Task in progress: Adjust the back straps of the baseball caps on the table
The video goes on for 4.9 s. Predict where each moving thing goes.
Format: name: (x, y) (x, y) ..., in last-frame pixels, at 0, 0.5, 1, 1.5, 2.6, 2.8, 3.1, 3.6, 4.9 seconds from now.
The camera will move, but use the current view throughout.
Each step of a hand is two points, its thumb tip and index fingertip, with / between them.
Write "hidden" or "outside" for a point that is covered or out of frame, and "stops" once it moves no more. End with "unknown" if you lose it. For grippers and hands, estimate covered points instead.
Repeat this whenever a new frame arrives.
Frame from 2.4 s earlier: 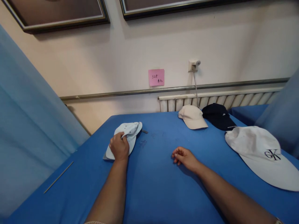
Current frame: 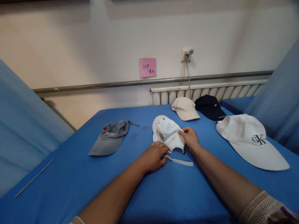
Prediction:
pale blue baseball cap: (168, 133) (162, 130) stops
left hand: (165, 159)/(168, 157) (154, 151)/(160, 149) (161, 152)/(163, 151) (162, 141)/(159, 142) (161, 141)/(160, 142) (162, 143)/(162, 144) (162, 144)/(163, 144) (161, 145)/(164, 147) (164, 148)/(165, 143)
right hand: (178, 131)/(181, 132) (172, 140)/(171, 137) (171, 150)/(167, 147) (167, 149)/(167, 143) (170, 142)/(167, 139) (170, 143)/(167, 139) (169, 145)/(167, 143) (168, 147)/(166, 145) (166, 149)/(164, 146)

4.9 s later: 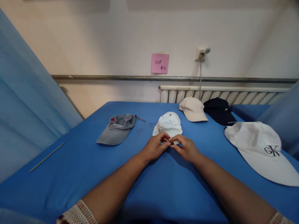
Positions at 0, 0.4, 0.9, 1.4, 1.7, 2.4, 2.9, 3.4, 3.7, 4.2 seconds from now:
left hand: (170, 144)/(171, 140) (166, 141)/(167, 141) (165, 137)/(163, 138) (169, 145)/(172, 142) (167, 144)/(169, 142) (169, 140)/(170, 136) (168, 139)/(170, 136) (169, 140)/(171, 138) (172, 142)/(172, 137) (173, 142)/(175, 139)
right hand: (172, 146)/(170, 143) (174, 141)/(174, 136) (174, 139)/(176, 140) (172, 139)/(174, 143) (175, 135)/(178, 141) (176, 137)/(176, 136) (173, 139)/(174, 138) (173, 137)/(175, 139) (175, 134)/(177, 140) (176, 133)/(179, 140)

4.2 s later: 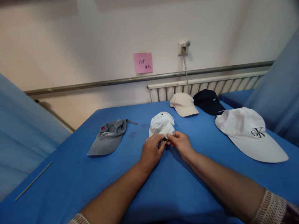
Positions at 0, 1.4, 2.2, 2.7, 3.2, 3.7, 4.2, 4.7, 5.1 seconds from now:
left hand: (165, 143)/(166, 139) (164, 140)/(163, 135) (162, 141)/(163, 136) (158, 139)/(160, 132) (155, 140)/(157, 129) (156, 137)/(159, 135) (163, 144)/(162, 136) (162, 140)/(162, 142) (165, 144)/(168, 140)
right hand: (166, 134)/(171, 139) (163, 137)/(169, 137) (162, 141)/(163, 136) (166, 140)/(166, 136) (166, 136)/(163, 135) (165, 144)/(163, 137) (166, 138)/(163, 138) (164, 137)/(167, 140) (165, 135)/(166, 140)

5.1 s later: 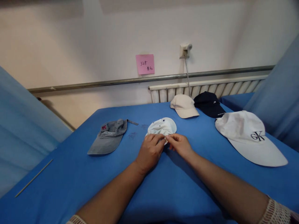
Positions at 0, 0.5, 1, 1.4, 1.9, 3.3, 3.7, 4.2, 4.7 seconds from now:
left hand: (165, 145)/(168, 140) (169, 149)/(171, 141) (165, 142)/(164, 138) (168, 147)/(164, 144) (166, 140)/(163, 140) (166, 144)/(165, 142) (166, 143)/(165, 144) (166, 147)/(166, 139) (159, 140)/(161, 136)
right hand: (166, 136)/(167, 141) (168, 135)/(171, 139) (168, 134)/(170, 136) (167, 138)/(171, 137) (170, 136)/(171, 135) (168, 138)/(168, 135) (168, 139)/(168, 136) (168, 134)/(171, 134) (169, 137)/(168, 131)

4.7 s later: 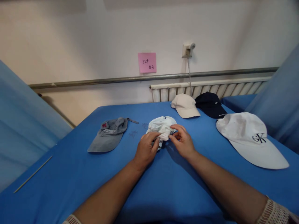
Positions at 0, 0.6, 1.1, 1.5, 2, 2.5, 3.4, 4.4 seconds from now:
pale blue baseball cap: (162, 129) (164, 129) (164, 129) (165, 132) (165, 140) (165, 144) stops
left hand: (159, 139)/(162, 136) (159, 143)/(162, 141) (163, 145)/(167, 143) (166, 150)/(168, 140) (156, 141)/(155, 135) (162, 143)/(161, 131) (150, 132)/(150, 134) (151, 132)/(151, 135)
right hand: (169, 137)/(169, 130) (168, 142)/(167, 139) (170, 141)/(169, 139) (174, 141)/(173, 139) (183, 138)/(178, 138) (166, 142)/(168, 143) (177, 130)/(177, 134) (178, 131)/(179, 136)

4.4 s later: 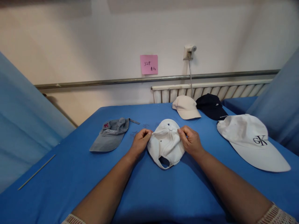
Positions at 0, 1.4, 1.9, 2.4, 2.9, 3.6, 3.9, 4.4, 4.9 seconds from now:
pale blue baseball cap: (166, 143) (164, 151) (159, 151) (161, 147) (157, 149) (157, 153) (158, 153) (160, 154) (160, 157)
left hand: (152, 132)/(152, 135) (158, 141)/(160, 137) (155, 138)/(157, 134) (149, 134)/(150, 129) (151, 136)/(152, 131) (151, 138)/(152, 133) (151, 139)/(153, 134) (149, 138)/(148, 130) (150, 139)/(149, 132)
right hand: (179, 132)/(180, 137) (176, 135)/(173, 136) (171, 147)/(167, 144) (178, 140)/(177, 139) (167, 148)/(169, 146) (172, 143)/(167, 139) (173, 147)/(165, 138) (176, 141)/(175, 141) (171, 142)/(168, 138)

